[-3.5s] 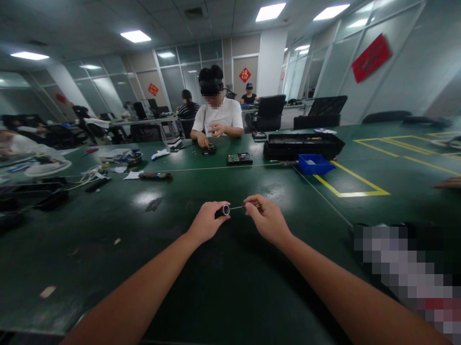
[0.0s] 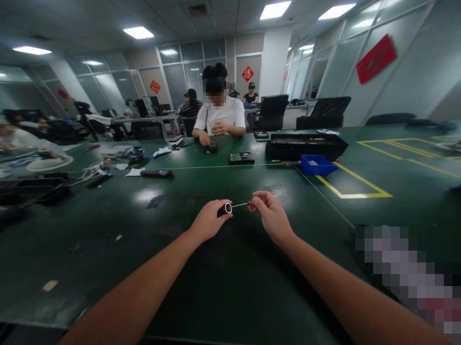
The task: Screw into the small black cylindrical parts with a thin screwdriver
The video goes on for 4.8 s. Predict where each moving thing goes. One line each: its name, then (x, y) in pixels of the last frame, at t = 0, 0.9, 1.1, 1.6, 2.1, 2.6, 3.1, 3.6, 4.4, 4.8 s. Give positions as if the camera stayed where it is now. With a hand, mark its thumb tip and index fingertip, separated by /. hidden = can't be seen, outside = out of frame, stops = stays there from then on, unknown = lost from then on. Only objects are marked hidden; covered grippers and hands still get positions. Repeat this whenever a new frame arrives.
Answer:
right hand: (253, 196)/(251, 196) (257, 193)/(254, 199) (257, 193)/(253, 198) (253, 195)/(250, 200) (262, 193)/(260, 197) (257, 193)/(255, 197) (252, 194)/(254, 202) (254, 195)/(253, 197) stops

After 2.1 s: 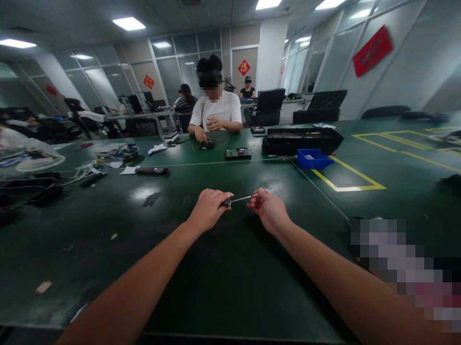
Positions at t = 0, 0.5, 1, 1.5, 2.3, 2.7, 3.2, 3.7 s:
black cylindrical part with silver rim: (226, 202) (225, 204) (224, 204) (223, 204) (226, 207) (227, 208) (216, 196) (231, 208)
left hand: (230, 209)/(233, 197) (229, 211)/(232, 198) (228, 211)/(230, 198) (228, 210)/(230, 198) (229, 215)/(232, 202) (230, 214)/(232, 203) (227, 198)/(224, 195) (240, 214)/(236, 211)
right hand: (258, 188)/(256, 193) (253, 188)/(251, 192) (248, 189)/(250, 197) (250, 190)/(249, 192) (253, 189)/(250, 194) (251, 191)/(249, 196) (256, 188)/(253, 193) (259, 186)/(256, 192)

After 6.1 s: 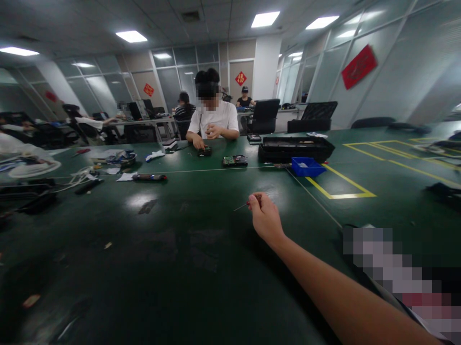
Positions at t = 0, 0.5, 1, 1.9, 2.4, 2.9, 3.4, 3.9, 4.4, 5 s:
black cylindrical part with silver rim: hidden hidden (34, 228) (211, 201) (221, 214) (221, 209) (221, 210) (221, 210) (221, 209) (224, 214)
right hand: (251, 195)/(249, 201) (251, 196)/(249, 200) (251, 196)/(248, 200) (251, 195)/(249, 201) (243, 198)/(243, 206) (246, 198)/(243, 200) (244, 197)/(250, 213) (244, 202)/(241, 208) (246, 199)/(245, 201) (256, 194)/(253, 199)

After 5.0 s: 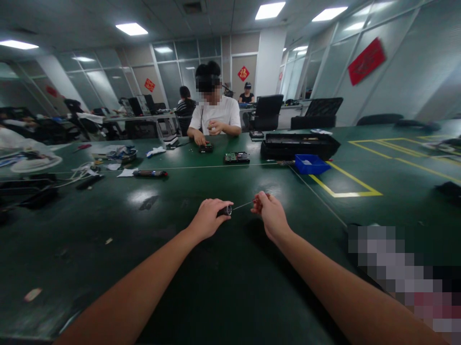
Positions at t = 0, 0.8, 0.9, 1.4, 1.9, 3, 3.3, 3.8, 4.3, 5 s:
black cylindrical part with silver rim: (225, 211) (225, 210) (225, 209) (224, 208) (227, 205) (227, 210) (228, 210) (224, 203) (217, 202) (195, 195)
left hand: (229, 216)/(234, 204) (228, 215)/(233, 202) (228, 215)/(233, 202) (228, 215)/(232, 202) (229, 211)/(234, 199) (230, 216)/(234, 203) (230, 216)/(234, 203) (229, 210)/(230, 198) (230, 205)/(226, 204) (208, 195)/(209, 195)
right hand: (258, 191)/(255, 196) (250, 193)/(248, 198) (250, 193)/(247, 198) (249, 195)/(247, 199) (259, 189)/(254, 196) stops

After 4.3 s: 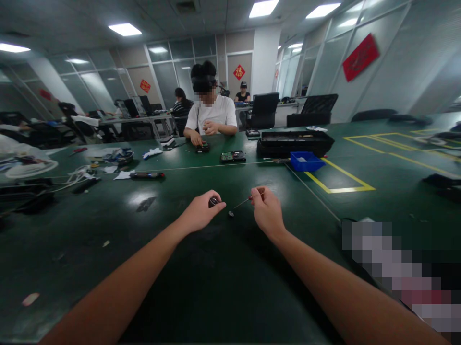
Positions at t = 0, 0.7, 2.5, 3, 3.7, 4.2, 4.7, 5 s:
thin screwdriver: (248, 199) (247, 200) (246, 202) (245, 201) (245, 202) (244, 202) (243, 203) (242, 208)
black cylindrical part with silver rim: (213, 201) (191, 195) hidden hidden hidden hidden hidden hidden
black cylindrical part with silver rim: hidden hidden hidden hidden (73, 211) (181, 193) (224, 217) (224, 216)
left hand: (225, 204)/(222, 203) (204, 195)/(205, 195) unknown
right hand: (253, 188)/(251, 194) (253, 188)/(250, 195) (250, 190)/(248, 197) (250, 191)/(248, 197) (249, 191)/(248, 197) (249, 191)/(247, 197) (245, 192)/(244, 200) (242, 192)/(244, 204)

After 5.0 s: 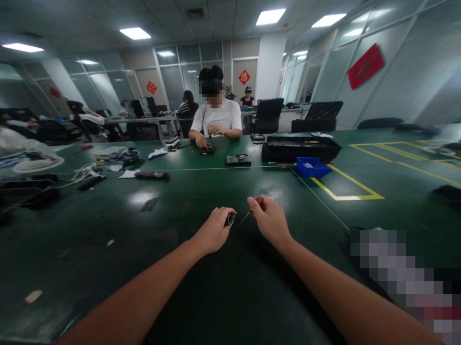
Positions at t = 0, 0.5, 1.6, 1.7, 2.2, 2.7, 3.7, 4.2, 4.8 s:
black cylindrical part with silver rim: (230, 219) (225, 211) (224, 211) (224, 211) (223, 210) (223, 211) stops
left hand: (229, 224)/(237, 214) (228, 217)/(232, 205) (227, 217)/(231, 205) (227, 217)/(231, 205) (226, 216)/(229, 204) (226, 216)/(230, 204) (226, 216)/(230, 204) (226, 218)/(232, 207) (227, 219)/(232, 207)
right hand: (249, 196)/(251, 208) (256, 194)/(252, 198) (247, 204)/(245, 206) (246, 206)/(244, 208) (251, 200)/(243, 204) (250, 201)/(246, 198) (251, 197)/(249, 200) (260, 193)/(255, 200) (248, 199)/(246, 203)

